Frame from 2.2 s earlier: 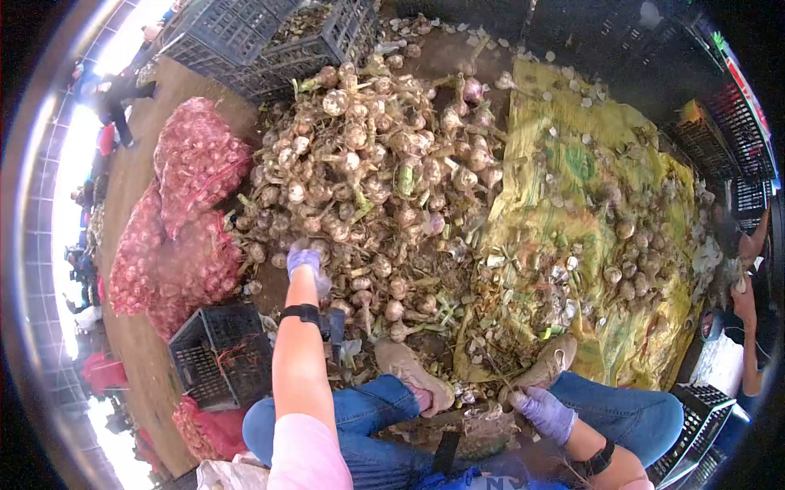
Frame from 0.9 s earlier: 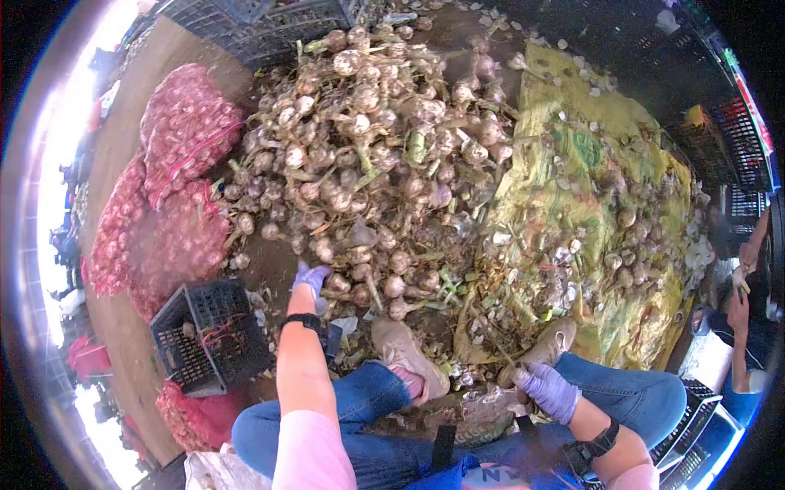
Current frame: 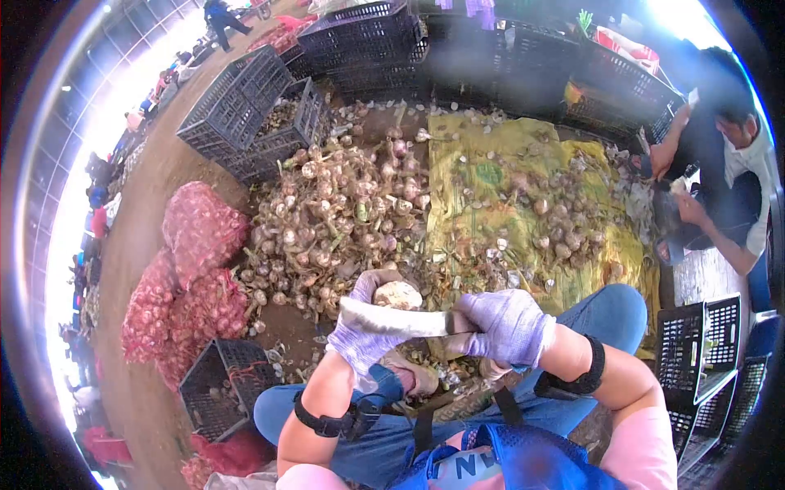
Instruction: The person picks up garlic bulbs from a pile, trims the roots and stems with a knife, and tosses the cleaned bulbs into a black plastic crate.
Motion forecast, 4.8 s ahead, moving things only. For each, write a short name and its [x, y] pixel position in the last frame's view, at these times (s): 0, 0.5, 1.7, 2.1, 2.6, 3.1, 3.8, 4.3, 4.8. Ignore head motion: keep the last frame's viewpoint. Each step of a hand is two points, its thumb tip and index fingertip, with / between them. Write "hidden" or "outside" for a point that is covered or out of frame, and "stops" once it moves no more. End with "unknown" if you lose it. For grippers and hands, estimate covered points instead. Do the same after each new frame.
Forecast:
knife: [411, 322] [394, 363] [461, 313] [450, 311] [442, 298] [390, 366] [427, 330] [462, 304] [454, 298]
garlic bulb: [396, 296] [404, 335] [504, 248] hidden hidden hidden hidden hidden hidden
garlic bulb: hidden hidden hidden hidden [394, 284] [400, 337] [400, 351] [459, 218] hidden
left hand: [417, 311]/[396, 280] [428, 356]/[406, 314] [369, 241]/[363, 227] [370, 345]/[369, 332] [402, 308]/[388, 259] [425, 368]/[406, 314] [424, 396]/[425, 378] [377, 226]/[376, 211] [376, 303]/[359, 295]
right hand: [449, 345]/[470, 324] [446, 378]/[468, 348] [478, 331]/[494, 332] [469, 320]/[489, 327] [466, 323]/[485, 318] [443, 382]/[453, 351] [457, 354]/[468, 348] [479, 312]/[492, 323] [475, 308]/[495, 318]

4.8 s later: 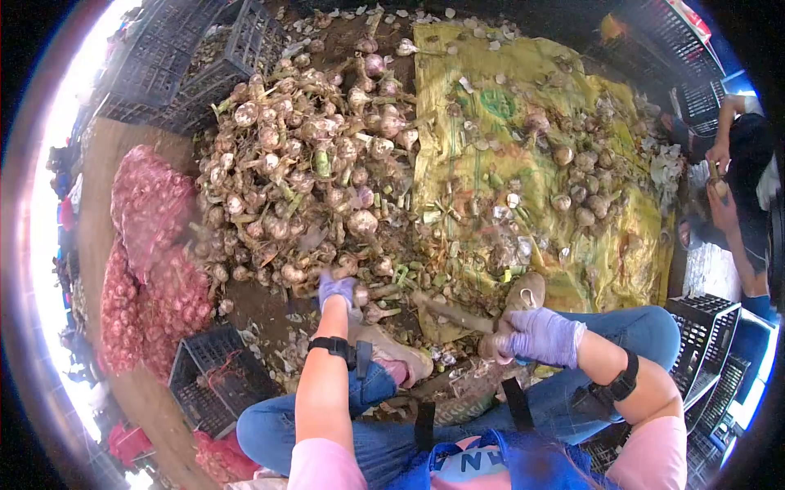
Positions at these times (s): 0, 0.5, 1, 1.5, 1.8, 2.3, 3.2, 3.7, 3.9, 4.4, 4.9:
knife: [461, 316] [411, 417] [453, 400] [430, 415] [468, 334] [459, 331] [405, 467] [444, 421] [446, 391] [459, 327] [466, 307]
garlic bulb: hidden [397, 391] [418, 465] [390, 455] [332, 335] hidden hidden hidden hidden hidden hidden
garlic bulb: hidden hidden hidden hidden hidden hidden [400, 456] [412, 459] [387, 466] [612, 178] hidden
left hand: [353, 279]/[331, 267] [421, 410]/[410, 374] [446, 483]/[431, 446] [427, 462]/[413, 461] [309, 329]/[295, 278] [345, 302]/[333, 285] [433, 471]/[417, 445] [431, 466]/[429, 464] [425, 470]/[406, 466] [361, 276]/[338, 273] [380, 292]/[363, 263]
right hand: [492, 344]/[513, 341] [465, 439]/[487, 403] [490, 433]/[512, 408] [475, 443]/[471, 417] [497, 364]/[503, 350] [491, 361]/[508, 348] [464, 474]/[486, 442] [492, 456]/[508, 429] [479, 427]/[484, 403] [487, 359]/[490, 349] [491, 347]/[499, 343]

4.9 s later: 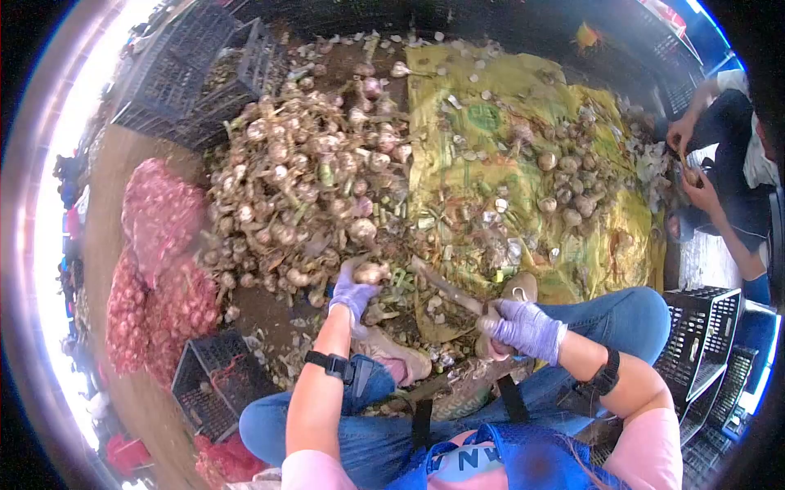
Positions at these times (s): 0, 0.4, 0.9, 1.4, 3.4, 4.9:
knife: [454, 292] [394, 396] [445, 318] [416, 367] [463, 335] [395, 432]
garlic bulb: [368, 273] [385, 361] [386, 453] [399, 394] [316, 361] hidden
left hand: [378, 288]/[363, 263] [406, 381]/[382, 336] [423, 464]/[384, 427] [419, 422]/[402, 376] [310, 325]/[311, 334] [414, 450]/[386, 401]
right hand: [477, 325]/[488, 327] [446, 416]/[471, 386] [486, 357]/[505, 339] [463, 412]/[480, 393] [485, 346]/[504, 346] [457, 447]/[475, 416]

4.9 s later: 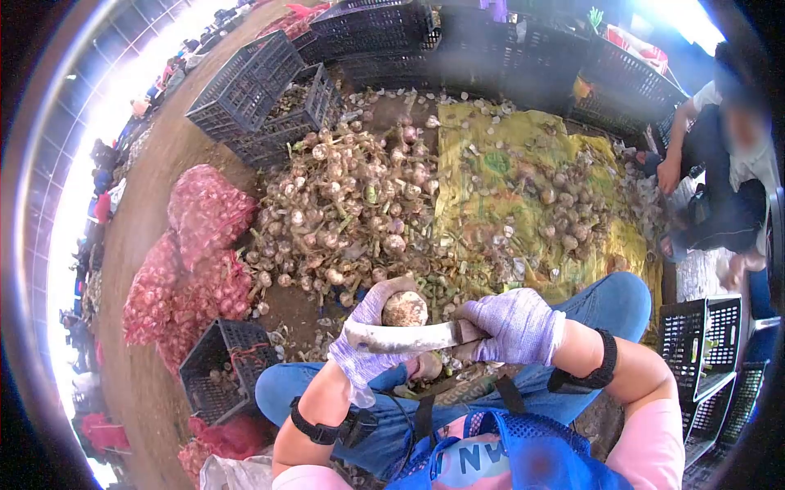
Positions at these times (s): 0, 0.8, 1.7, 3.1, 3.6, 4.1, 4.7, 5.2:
knife: [415, 337] [431, 349] [434, 317] [424, 313] [403, 358] [478, 280] [471, 307] [457, 298]
garlic bulb: [404, 310] [430, 329] [405, 341] hidden hidden hidden hidden hidden
garlic bulb: hidden hidden hidden [407, 290] [407, 331] [407, 357] [334, 285] hidden
left hand: [429, 344]/[414, 286] [451, 357]/[437, 317] [441, 360]/[430, 347] [415, 297]/[414, 280] [439, 365]/[413, 313] [433, 356]/[416, 323] [350, 285]/[348, 288] [333, 263]/[317, 254]
right hand: [464, 354]/[478, 328] [480, 353]/[481, 327] [465, 336]/[460, 344] [456, 330]/[472, 313] [447, 373]/[469, 351] [497, 306]/[514, 298] [493, 325]/[491, 324] [477, 304]/[491, 321]

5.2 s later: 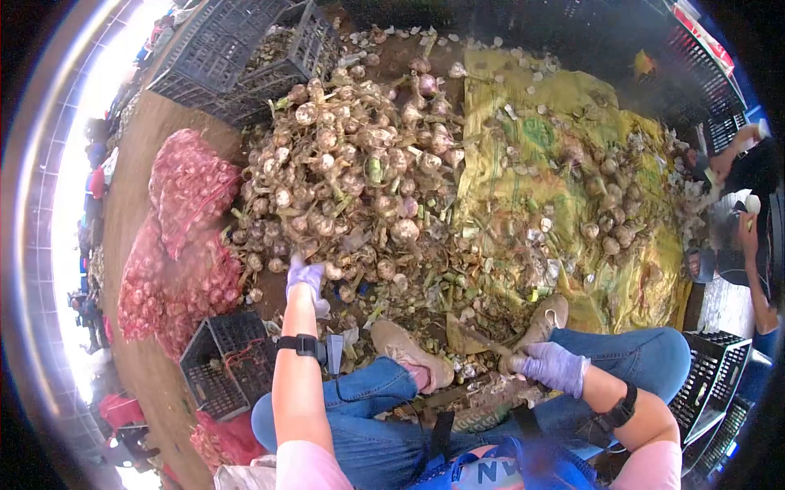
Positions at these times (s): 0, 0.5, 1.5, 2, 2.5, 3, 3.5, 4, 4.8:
knife: [485, 341] [483, 334] [418, 482] [505, 362] [466, 398] [475, 372] [478, 351] [472, 320] [498, 333]
garlic bulb: hidden [383, 283] [431, 456] [430, 451] [412, 427] [429, 397] [367, 387] [633, 189] hidden
large garlic bulb: [405, 230] [405, 230] [405, 230] [405, 230] [405, 230] [405, 230] [405, 230] [405, 230] [428, 324]
left hand: [328, 269]/[308, 252] [392, 285]/[388, 269] [455, 489]/[432, 422] [447, 466]/[430, 425] [439, 451]/[430, 450] [442, 432]/[443, 424] [360, 350]/[369, 351] [429, 236]/[404, 223] [433, 353]/[412, 295]
right hand: [509, 361]/[520, 368] [506, 364]/[517, 361] outside/[499, 463] [529, 399]/[550, 376] [505, 419]/[525, 406] [497, 387]/[508, 391] [501, 386]/[505, 372] [495, 342]/[515, 349] [483, 365]/[496, 344]

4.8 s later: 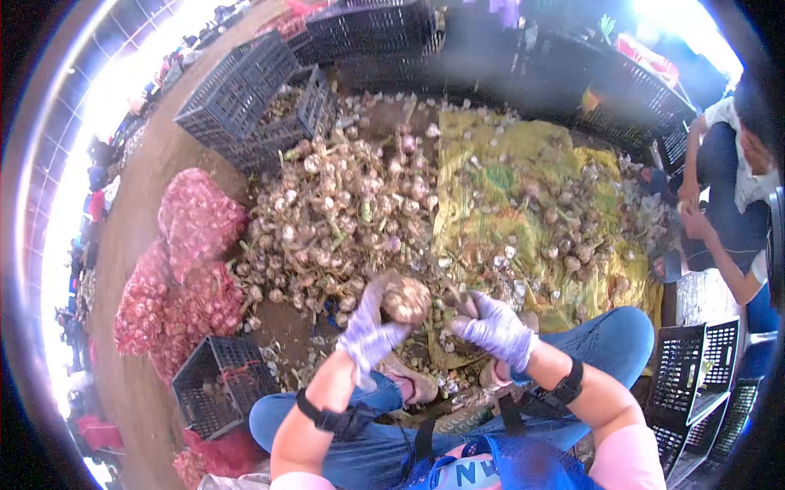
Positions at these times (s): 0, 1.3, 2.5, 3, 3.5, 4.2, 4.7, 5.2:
knife: [459, 301] [398, 428] [417, 375] [451, 325] [452, 324] [403, 365] [474, 308] [418, 360]
large garlic bulb: [406, 300] [409, 386] [409, 394] [445, 254] hidden hidden hidden hidden
garlic bulb: hidden hidden hidden hidden hidden [407, 342] [404, 407] [401, 388]
left hand: [411, 325]/[394, 274] [377, 367]/[408, 348] [432, 442]/[432, 417] [369, 277]/[376, 244] [352, 326]/[345, 328] [428, 371]/[414, 323] [436, 414]/[407, 382] [432, 434]/[416, 419]
right hand: [449, 323]/[460, 315] [452, 441]/[469, 415] [458, 400]/[470, 385] [475, 341]/[493, 353] [473, 338]/[492, 344] [450, 385]/[464, 357] [490, 347]/[507, 337] [455, 382]/[458, 388]

